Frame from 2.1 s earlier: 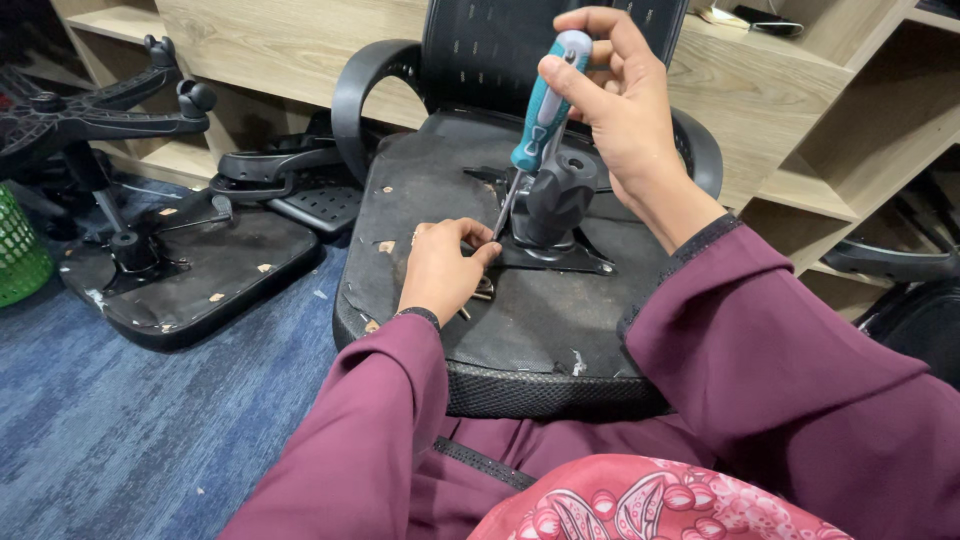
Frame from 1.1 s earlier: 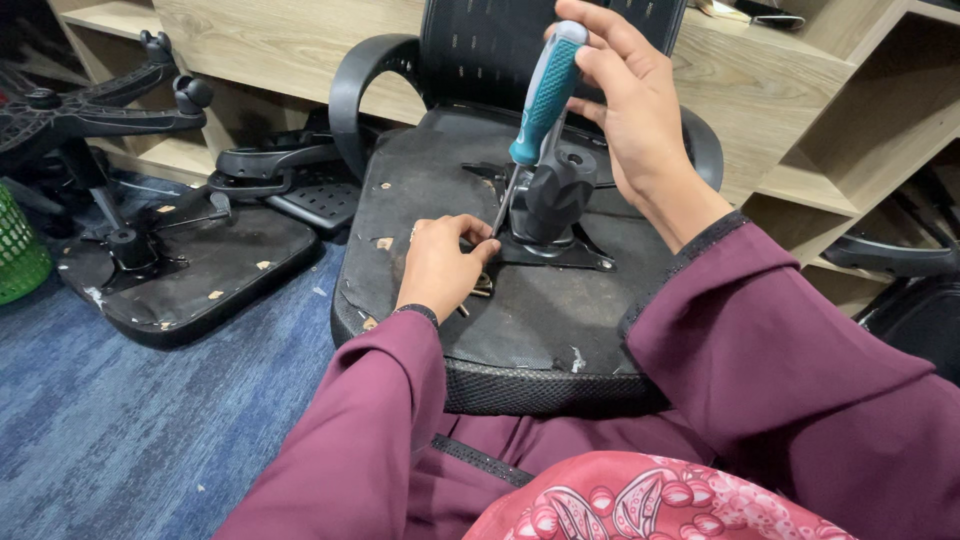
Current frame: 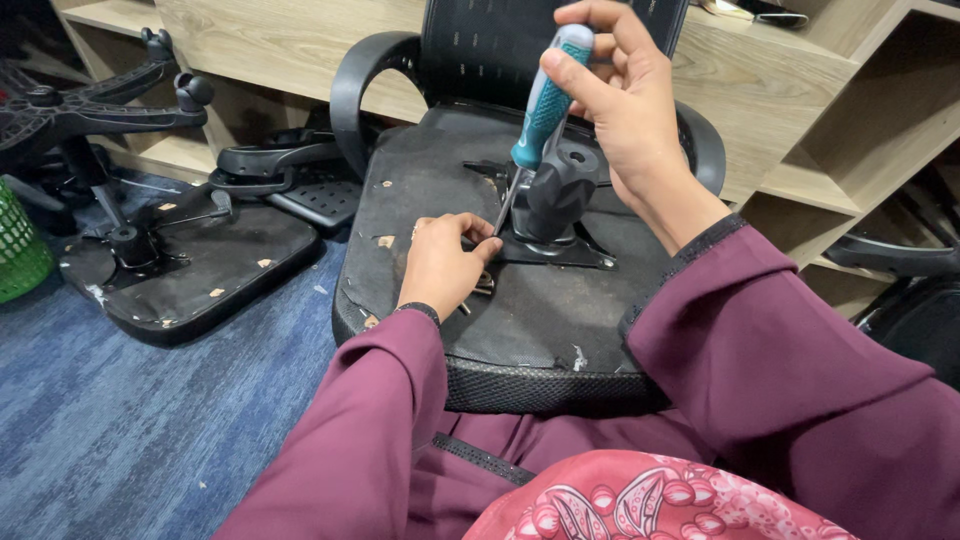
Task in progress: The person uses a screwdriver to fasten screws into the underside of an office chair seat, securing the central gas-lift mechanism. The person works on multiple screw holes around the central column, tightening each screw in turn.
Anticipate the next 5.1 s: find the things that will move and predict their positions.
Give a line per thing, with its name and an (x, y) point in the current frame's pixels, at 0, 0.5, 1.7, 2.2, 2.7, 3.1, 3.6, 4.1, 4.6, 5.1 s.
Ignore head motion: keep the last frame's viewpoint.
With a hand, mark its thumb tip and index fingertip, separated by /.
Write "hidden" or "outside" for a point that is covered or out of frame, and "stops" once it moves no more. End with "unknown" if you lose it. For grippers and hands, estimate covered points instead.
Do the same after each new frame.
right hand: (547, 56)/(555, 13) (563, 59)/(560, 17) (550, 68)/(556, 18) (563, 69)/(558, 19) (579, 67)/(558, 32) (571, 65)/(558, 28) (560, 67)/(563, 29) (541, 67)/(551, 18) (551, 73)/(571, 24) (555, 73)/(575, 31)

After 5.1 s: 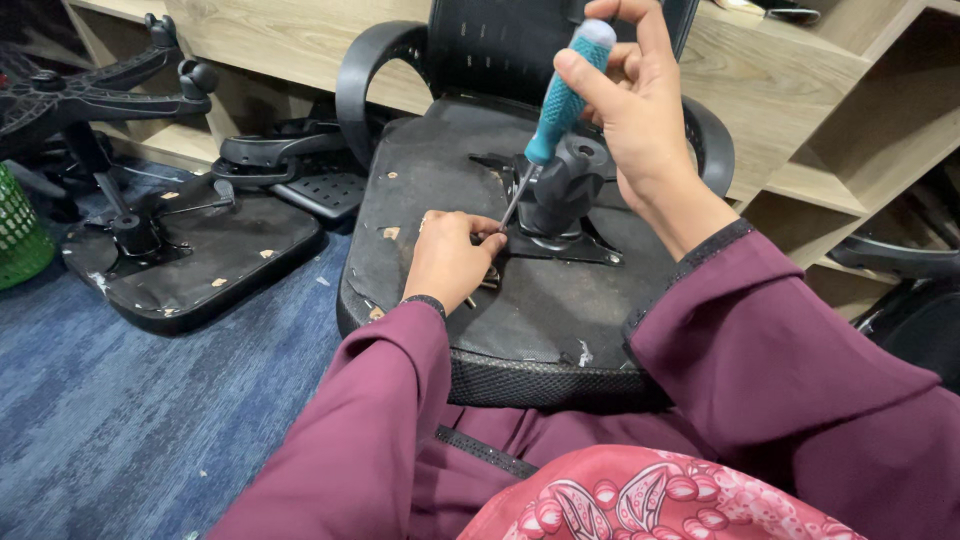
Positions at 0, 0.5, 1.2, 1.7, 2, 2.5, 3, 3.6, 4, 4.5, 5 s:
right hand: (567, 62)/(588, 19) (564, 63)/(579, 16) (595, 67)/(588, 26) (593, 74)/(582, 20) (566, 70)/(596, 31) (561, 57)/(570, 22) (565, 55)/(576, 55) (597, 68)/(587, 46) (591, 51)/(579, 44) (592, 61)/(581, 52) (574, 59)/(564, 36)

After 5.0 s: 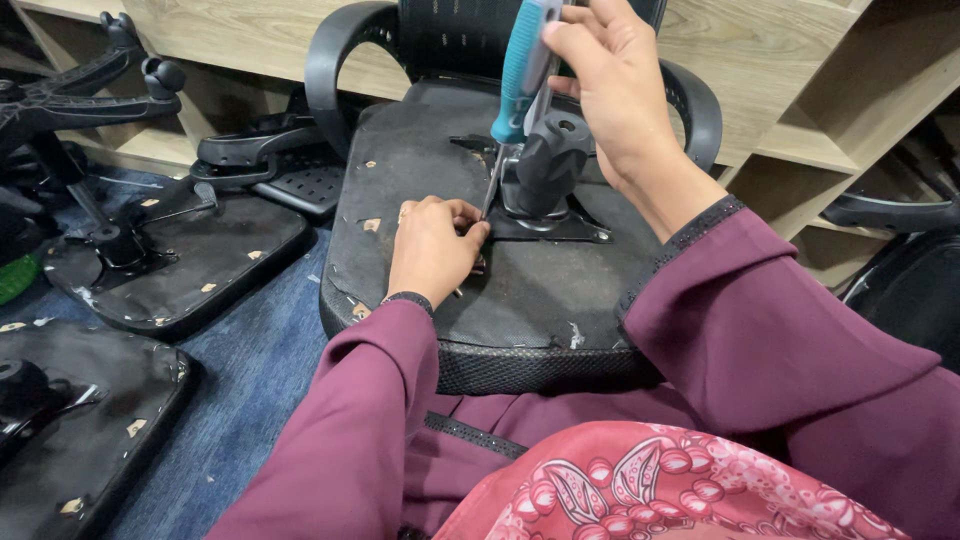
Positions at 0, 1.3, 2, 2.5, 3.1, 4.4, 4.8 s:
right hand: (549, 29)/(538, 5) (541, 31)/(545, 17) (539, 40)/(544, 7) (564, 50)/(552, 15) (534, 46)/outside (537, 47)/outside (538, 43)/outside

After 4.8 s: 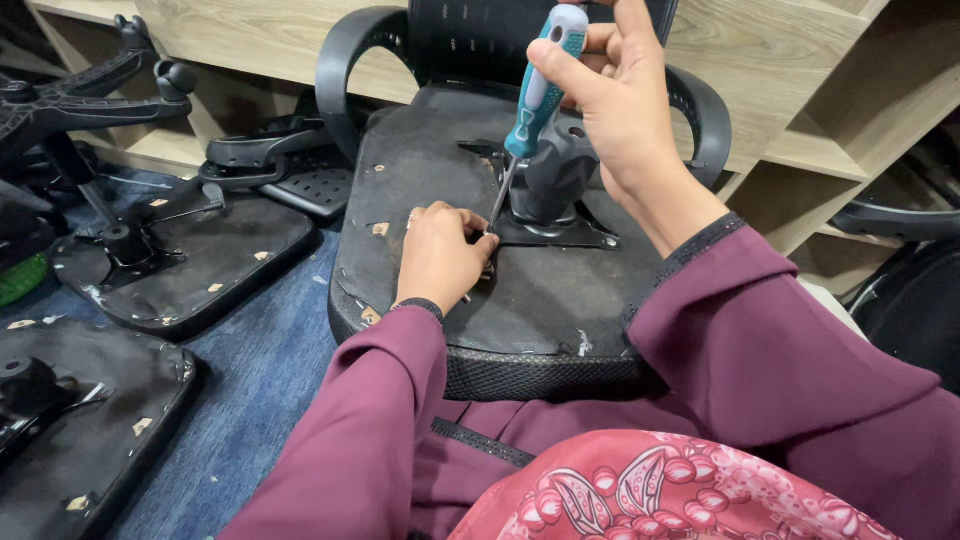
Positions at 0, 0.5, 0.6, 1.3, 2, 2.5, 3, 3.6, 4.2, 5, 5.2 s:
right hand: (544, 55)/(568, 2) (546, 56)/(553, 17) (564, 53)/(553, 15) (540, 50)/(553, 7) (545, 39)/(544, 15) (537, 51)/(551, 11) (550, 44)/(544, 14) (560, 37)/outside (559, 44)/(552, 13) (560, 62)/(555, 18) (539, 53)/outside

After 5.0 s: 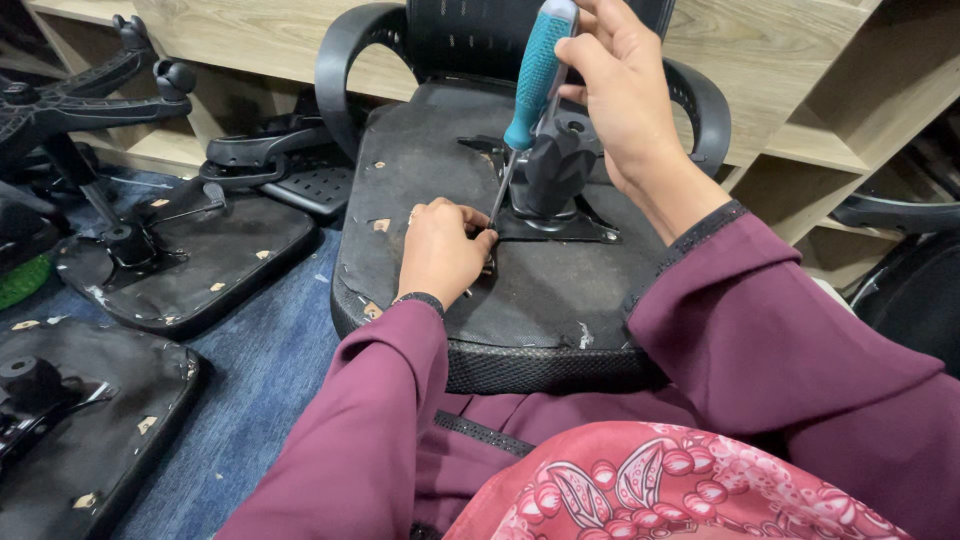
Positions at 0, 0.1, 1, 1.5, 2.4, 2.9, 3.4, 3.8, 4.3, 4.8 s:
right hand: (559, 52)/(554, 8) (537, 43)/outside (541, 34)/outside (536, 41)/outside (543, 38)/(539, 1) (539, 40)/(542, 12) (533, 44)/(542, 1) (526, 45)/outside (536, 38)/outside (558, 41)/outside

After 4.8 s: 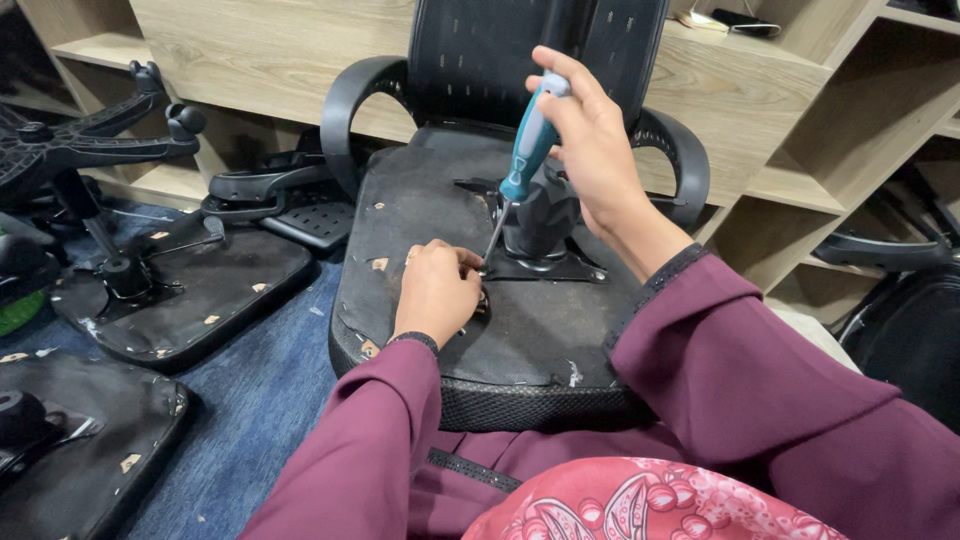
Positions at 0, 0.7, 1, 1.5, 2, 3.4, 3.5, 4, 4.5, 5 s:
teal and grey screwdriver: (522, 165) (514, 165) (508, 164) (514, 167) (509, 165) (499, 165) (503, 164) (499, 161) (510, 164) (508, 165)
left hand: (471, 274)/(476, 267) (471, 274)/(476, 267) (471, 275)/(475, 269) (470, 274)/(476, 268) (472, 273)/(475, 268) (469, 273)/(475, 267) (471, 273)/(474, 267) (462, 270)/(473, 267) (377, 230)/(378, 205) (391, 258)/(380, 210)
right hand: (543, 103)/(537, 55) (518, 110)/(532, 67) (529, 105)/(530, 65) (516, 122)/(532, 70) (511, 120)/(516, 69) (503, 121)/(512, 71) (505, 119)/(520, 72) (510, 110)/(508, 59) (521, 113)/(534, 72) (507, 115)/(531, 72)

